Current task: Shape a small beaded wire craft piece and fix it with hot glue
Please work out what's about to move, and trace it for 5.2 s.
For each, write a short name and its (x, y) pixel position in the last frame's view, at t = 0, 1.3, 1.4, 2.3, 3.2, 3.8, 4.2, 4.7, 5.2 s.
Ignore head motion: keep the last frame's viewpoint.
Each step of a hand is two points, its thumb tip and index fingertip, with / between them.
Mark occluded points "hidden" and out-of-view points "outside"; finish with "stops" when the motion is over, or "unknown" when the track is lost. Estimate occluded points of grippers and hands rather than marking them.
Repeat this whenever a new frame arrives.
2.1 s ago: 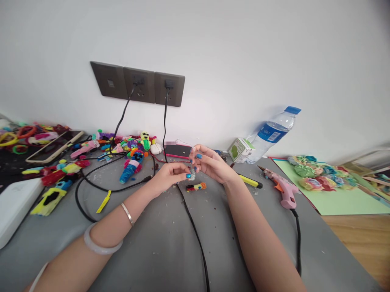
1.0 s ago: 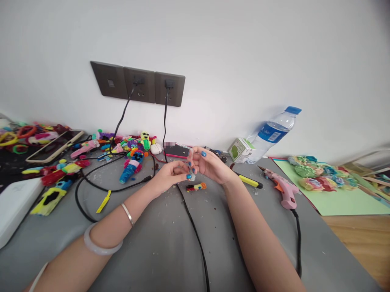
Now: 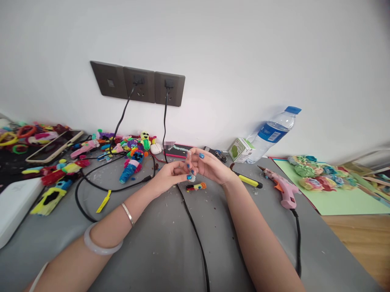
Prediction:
white beaded wire craft piece: (191, 165) (194, 158) (193, 158) (193, 159) (191, 159) (192, 157) (188, 152) stops
left hand: (193, 176)/(191, 171) (187, 164)/(185, 163) (188, 164)/(184, 164) (186, 164)/(182, 165) (187, 165)/(183, 165) (187, 165)/(185, 164) (184, 161)/(181, 163) (184, 161)/(182, 162) (182, 159)/(180, 161)
right hand: (198, 155)/(190, 158) (200, 144)/(197, 150) (200, 145)/(196, 150) (200, 146)/(196, 150) (192, 155)/(193, 153) (191, 157)/(190, 154) (191, 156)/(190, 153) (191, 155)/(190, 155) (196, 170)/(195, 164)

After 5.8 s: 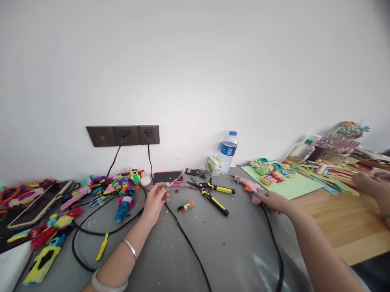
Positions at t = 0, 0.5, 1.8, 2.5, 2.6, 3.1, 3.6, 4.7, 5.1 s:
pink hot glue gun: (251, 187) (265, 180) (195, 184) (194, 184) (194, 185) (194, 184) (195, 184) (195, 184) (202, 177)
right hand: (253, 193)/(264, 204) (255, 192)/(260, 194) (195, 192)/(193, 202) (195, 192)/(195, 203) (195, 192)/(194, 203) (195, 193)/(195, 203) (195, 193)/(194, 202) (195, 193)/(194, 202) (203, 185)/(198, 196)

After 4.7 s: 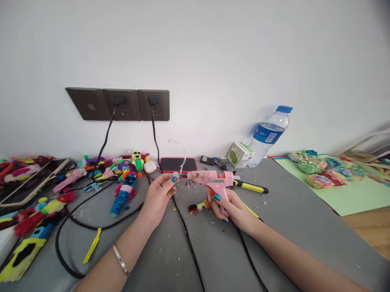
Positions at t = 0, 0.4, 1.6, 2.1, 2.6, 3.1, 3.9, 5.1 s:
white beaded wire craft piece: (183, 165) (184, 166) (188, 168) (190, 175) (188, 176) (188, 176) (186, 179) (178, 183)
pink hot glue gun: (214, 180) (228, 173) (301, 195) stops
left hand: (178, 178)/(174, 178) (179, 178)/(176, 178) (181, 180)/(176, 180) (182, 181)/(177, 181) (183, 183)/(177, 185) (183, 186)/(176, 189) (186, 194)/(181, 195) (186, 196)/(183, 195)
right hand: (215, 193)/(211, 203) (228, 185)/(217, 198) (301, 182)/(333, 200) (199, 168)/(197, 168) (192, 168)/(193, 170) (190, 168)/(191, 168) (185, 175)/(182, 174) (173, 184)/(175, 185)

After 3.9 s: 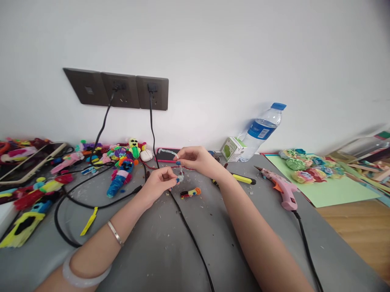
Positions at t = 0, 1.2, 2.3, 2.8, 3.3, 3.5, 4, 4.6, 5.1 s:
white beaded wire craft piece: (180, 167) (172, 170) (171, 174) (171, 174) (171, 171) (180, 162) (180, 157) (179, 158) (179, 161)
left hand: (179, 181)/(174, 181) (179, 182)/(176, 181) (181, 185)/(175, 182) (181, 186)/(176, 182) (181, 182)/(178, 180) (178, 173)/(175, 173) (173, 166)/(173, 167) (174, 167)/(172, 170) (177, 171)/(170, 176)
right hand: (179, 163)/(176, 162) (167, 170)/(169, 172) (166, 175)/(167, 175) (167, 174)/(167, 175) (167, 170)/(169, 170) (175, 154)/(176, 155) (180, 149)/(182, 149) (178, 152)/(180, 153) (177, 155)/(180, 155)

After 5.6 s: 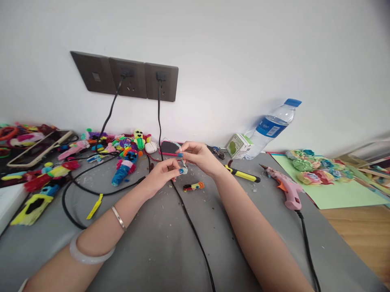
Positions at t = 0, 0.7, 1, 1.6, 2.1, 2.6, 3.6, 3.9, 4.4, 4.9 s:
right hand: (178, 154)/(180, 155) (175, 161)/(176, 162) (175, 161)/(175, 163) stops

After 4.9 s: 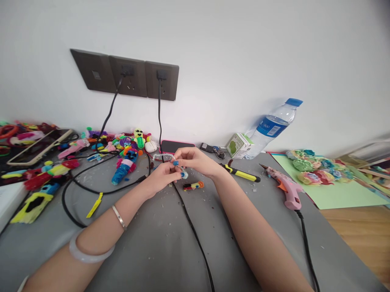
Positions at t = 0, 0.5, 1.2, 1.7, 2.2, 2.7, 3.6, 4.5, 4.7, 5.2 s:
white beaded wire craft piece: (177, 163) (177, 163) (177, 163) (178, 162) (187, 153) (185, 152) stops
left hand: (184, 174)/(181, 175) (184, 174)/(181, 175) (184, 176)/(181, 175) (184, 174)/(180, 175) (181, 161)/(178, 166) (180, 158)/(178, 162) (178, 157)/(175, 159) (181, 162)/(174, 163) stops
right hand: (174, 162)/(174, 163) (174, 163)/(174, 163) (174, 162)/(174, 164) (175, 160)/(175, 162) (185, 144)/(185, 145) stops

